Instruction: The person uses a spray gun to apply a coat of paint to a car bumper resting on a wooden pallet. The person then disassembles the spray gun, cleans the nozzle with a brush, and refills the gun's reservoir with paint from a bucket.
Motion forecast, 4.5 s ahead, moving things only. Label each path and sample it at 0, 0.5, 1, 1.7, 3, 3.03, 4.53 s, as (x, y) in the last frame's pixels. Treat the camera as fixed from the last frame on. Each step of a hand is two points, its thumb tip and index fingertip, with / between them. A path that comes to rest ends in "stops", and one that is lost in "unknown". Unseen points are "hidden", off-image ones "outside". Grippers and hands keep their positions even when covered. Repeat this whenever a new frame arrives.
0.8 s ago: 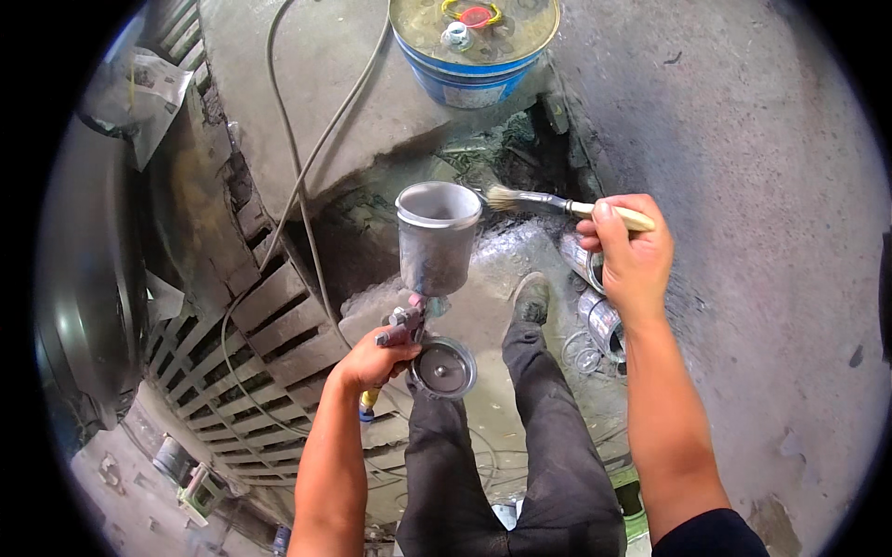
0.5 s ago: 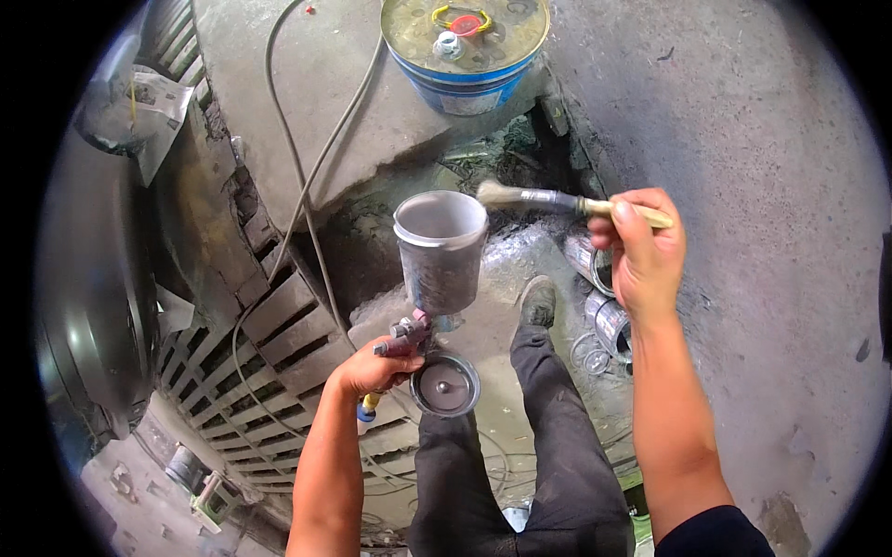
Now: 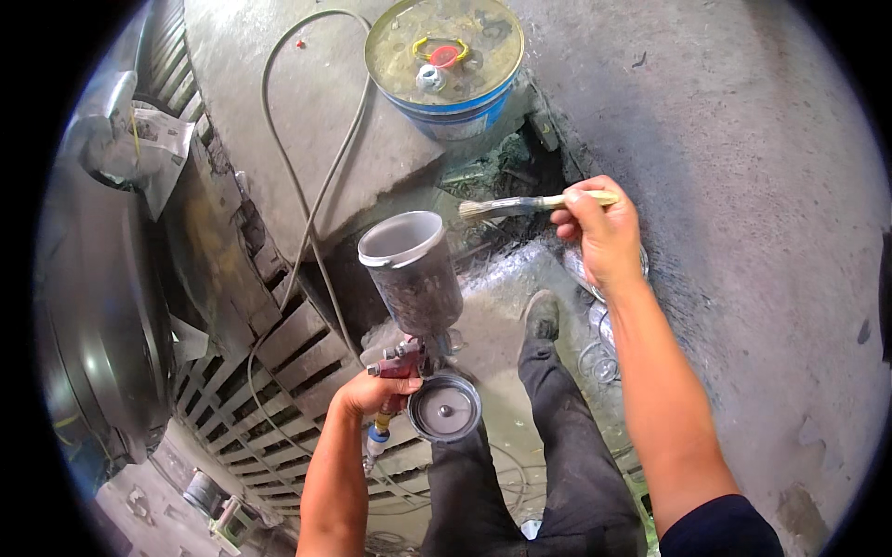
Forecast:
spray gun with gray paint cup: (418, 299) (428, 303) (473, 292) (495, 307) (504, 319) (504, 319) (446, 347)
paintbrush with pale wooden handle: (538, 203) (534, 214) (546, 307) (479, 233) (503, 286) (498, 267) (536, 267)
round dark cup lid: (445, 409) (446, 413) (450, 373) (449, 382) (453, 388) (453, 388) hidden
left hand: (420, 382)/(410, 384) (423, 388)/(411, 391) (432, 362)/(427, 354) (436, 360)/(438, 355) (444, 367)/(442, 361) (443, 368)/(442, 362) (409, 359)/(408, 355)
right hand: (571, 189)/(568, 193) (568, 195)/(567, 201) (553, 305)/(558, 292) (465, 225)/(484, 216) (485, 288)/(513, 270) (485, 273)/(515, 258) (561, 204)/(562, 221)

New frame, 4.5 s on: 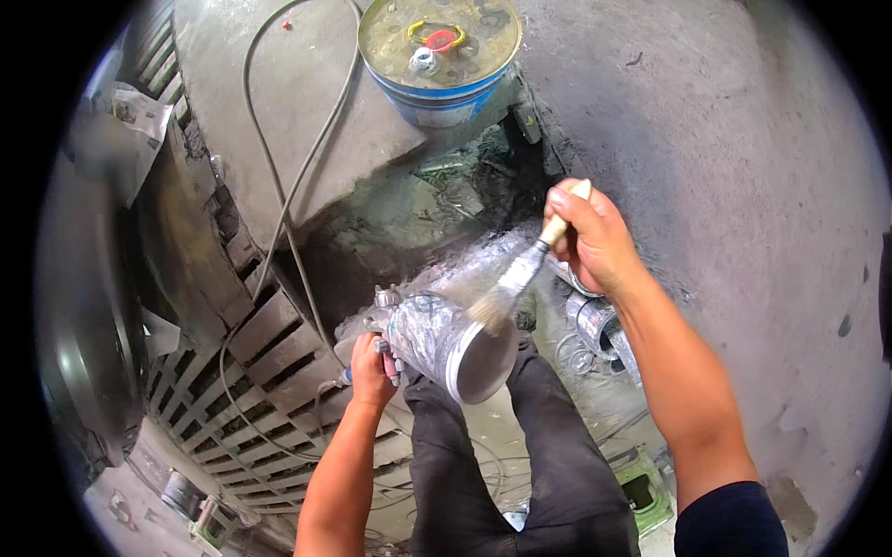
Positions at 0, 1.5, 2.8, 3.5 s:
spray gun with gray paint cup: (429, 338) (420, 314) (408, 308) (403, 322)
paintbrush with pale wooden handle: (532, 256) (585, 257) (508, 323) (598, 194)
left hand: (391, 351)/(390, 347) (403, 379)/(396, 378) (368, 351)/(372, 338) (378, 359)/(384, 345)
right hand: (560, 194)/(559, 211) (625, 241)/(616, 241) (538, 340)/(523, 322) (650, 219)/(635, 209)

